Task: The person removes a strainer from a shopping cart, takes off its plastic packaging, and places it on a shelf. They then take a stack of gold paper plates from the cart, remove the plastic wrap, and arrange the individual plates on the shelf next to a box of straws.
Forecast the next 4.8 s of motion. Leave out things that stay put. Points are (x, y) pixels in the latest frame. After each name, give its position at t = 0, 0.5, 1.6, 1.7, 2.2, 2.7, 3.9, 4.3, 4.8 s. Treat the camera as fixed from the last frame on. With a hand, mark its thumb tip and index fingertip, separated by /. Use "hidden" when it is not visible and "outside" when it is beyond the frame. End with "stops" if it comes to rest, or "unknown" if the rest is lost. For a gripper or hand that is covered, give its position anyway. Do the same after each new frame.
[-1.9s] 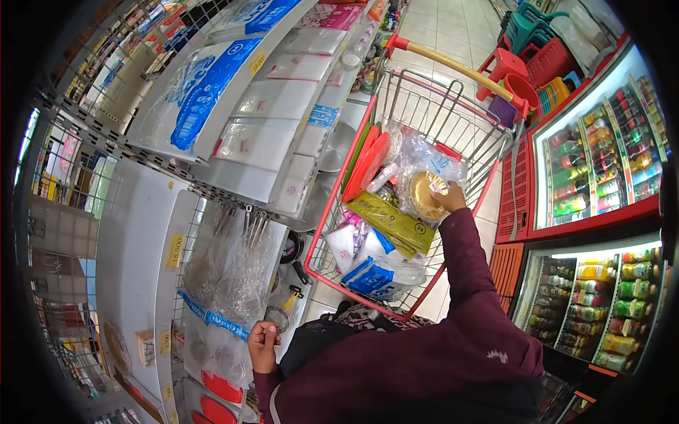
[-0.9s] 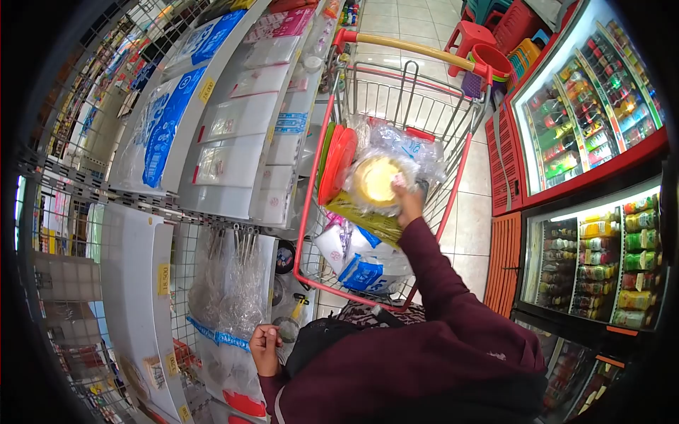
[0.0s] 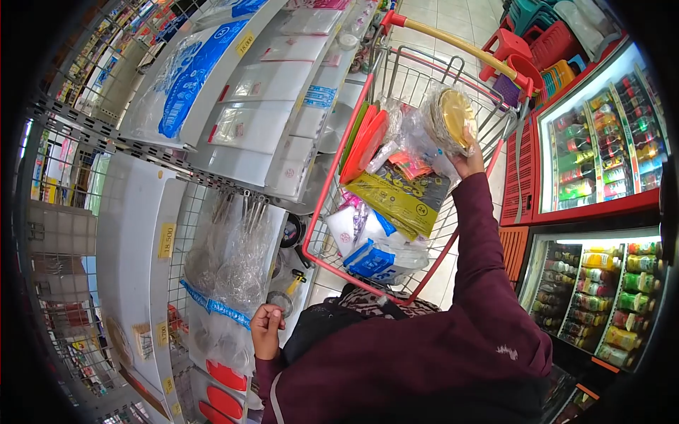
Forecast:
stack of wrapped gold paper plates: (450, 120) (442, 147) (249, 316) (244, 330) (220, 375) (223, 375) (274, 293) (402, 182) hidden
wrapped gold paper plate pack: hidden hidden (276, 283) (270, 295) (242, 335) (249, 339) (330, 254) (417, 174) (320, 190)
left hand: (278, 310)/(281, 312) (275, 310)/(280, 312) (226, 337)/(242, 308) (225, 349)/(240, 320) (219, 383)/(225, 357) (235, 392)/(231, 368) (219, 357)/(238, 325) (185, 401)/(200, 361) (199, 405)/(206, 377)
right hand: (469, 129)/(458, 125) (460, 152)/(452, 148) (264, 300)/(261, 287) (252, 307)/(247, 297) (203, 352)/(202, 349) (206, 354)/(206, 351) (294, 285)/(275, 268) (421, 175)/(415, 173) (313, 179)/(302, 173)

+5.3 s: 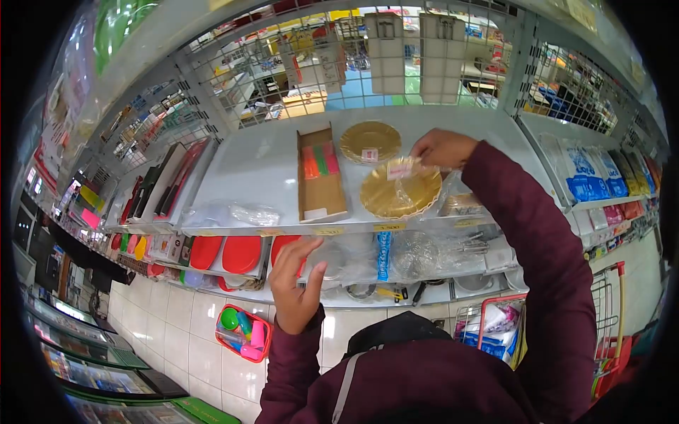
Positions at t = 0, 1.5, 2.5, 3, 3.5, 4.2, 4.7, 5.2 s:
wrapped gold paper plate pack: (400, 189) (386, 192) (385, 187) (385, 177) (385, 187) stops
left hand: (326, 262)/(318, 241) (305, 195)/(303, 189) (373, 216)/(381, 209) (373, 194)/(378, 181) (353, 208)/(368, 203) (335, 222)/(324, 210) (333, 227)/(322, 209) (379, 238)/(373, 206)
right hand: (419, 168)/(416, 163) (409, 139)/(410, 137) (422, 205)/(417, 203) (415, 193)/(411, 185) (415, 212)/(408, 210) (417, 147)/(403, 143) (428, 163)/(417, 141) (469, 212)/(456, 191)

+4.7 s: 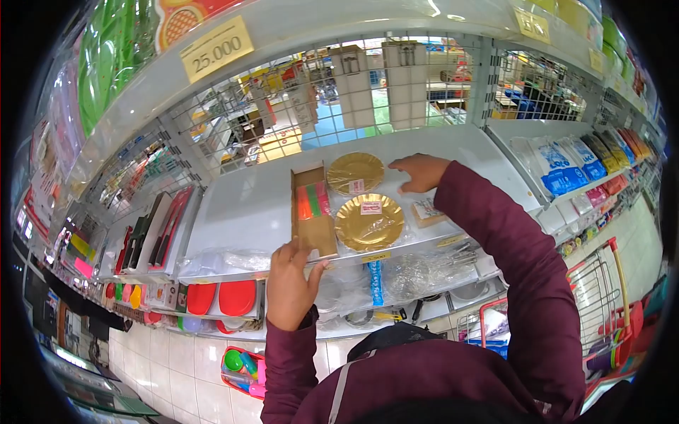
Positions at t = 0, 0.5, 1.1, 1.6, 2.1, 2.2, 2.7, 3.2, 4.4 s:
wrapped gold paper plate pack: hidden hidden hidden (563, 330) (558, 336) (559, 338) (572, 328) (516, 274) (447, 263)
small wrapped printed box: (429, 212) (447, 223) (440, 222) stops
left hand: (323, 264)/(311, 250) (367, 270)/(358, 241) (392, 281)/(384, 256) (476, 312)/(475, 301) (479, 320)/(478, 309) (479, 321)/(479, 310) (485, 317)/(481, 308) (497, 278)/(497, 272) (411, 276)/(407, 262)
right hand: (404, 190)/(391, 171) (449, 231)/(434, 213) (577, 269)/(582, 250) (559, 335)/(563, 338) (566, 336)/(570, 335) (568, 336)/(572, 337) (583, 325)/(586, 324) (524, 310)/(528, 302) (450, 284)/(454, 257)

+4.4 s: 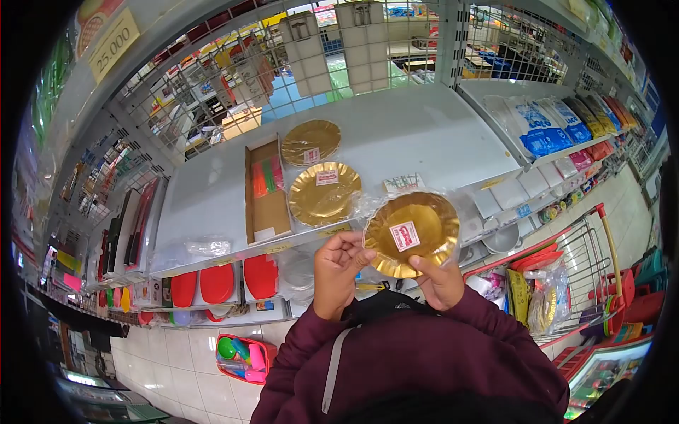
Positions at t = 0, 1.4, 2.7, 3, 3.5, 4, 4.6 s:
wrapped gold paper plate pack: (412, 234) (324, 184) stops
wrapped gold paper plate pack with finely fluted rim: hidden hidden hidden (552, 304) (553, 308) (510, 252) (392, 196)
left hand: (371, 251)/(365, 236) (284, 160)/(277, 151) (326, 357)/(344, 309) (425, 314)/(426, 278) (468, 301)/(465, 280) (483, 256)/(482, 241) (325, 259)/(304, 225)
right hand: (417, 258)/(421, 226) (335, 143)/(339, 137) (584, 266)/(586, 260) (547, 310)/(551, 314) (557, 304)/(559, 305) (518, 286)/(517, 279) (420, 180)/(424, 166)

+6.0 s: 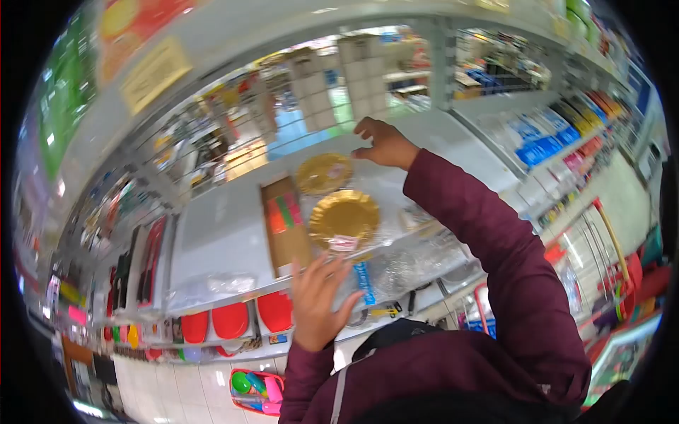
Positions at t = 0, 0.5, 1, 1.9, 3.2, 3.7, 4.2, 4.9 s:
wrapped gold paper plate pack: hidden (566, 303) (554, 309) (504, 253) (336, 214) (342, 218) stops
left hand: (362, 294)/(348, 267) (393, 327)/(393, 302) (469, 311)/(458, 288) (480, 275)/(475, 243) (300, 201)/(305, 198) (315, 210)/(309, 204) (327, 208)/(312, 200) (400, 246)/(361, 218)
right hand: (359, 157)/(364, 136) (585, 288)/(582, 293) (558, 313)/(562, 318) (531, 249)/(538, 243) (344, 174)/(346, 170) (352, 192)/(354, 188) (353, 177)/(356, 174) (346, 166)/(348, 151)

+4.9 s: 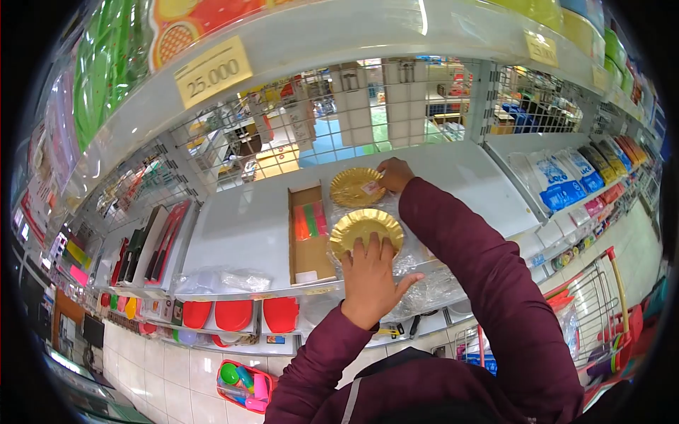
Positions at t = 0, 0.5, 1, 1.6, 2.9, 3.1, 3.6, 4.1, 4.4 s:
wrapped gold paper plate pack: hidden hidden hidden hidden (556, 354) (554, 355) (586, 299) (476, 285) (446, 281)
left hand: (419, 273)/(387, 241) (364, 244)/(346, 215) (294, 216)/(300, 207) (324, 287)/(316, 229) (477, 346)/(492, 317) (484, 350)/(496, 318) (516, 313)/(515, 312) (466, 299)/(463, 282) (430, 308)/(421, 281)
right hand: (377, 186)/(380, 171) (612, 256)/(607, 238) (540, 358)/(552, 354) (556, 354)/(555, 357) (567, 355)/(568, 342) (567, 350)/(567, 346) (582, 322)/(596, 309) (514, 318)/(532, 290) (485, 281)/(489, 264)

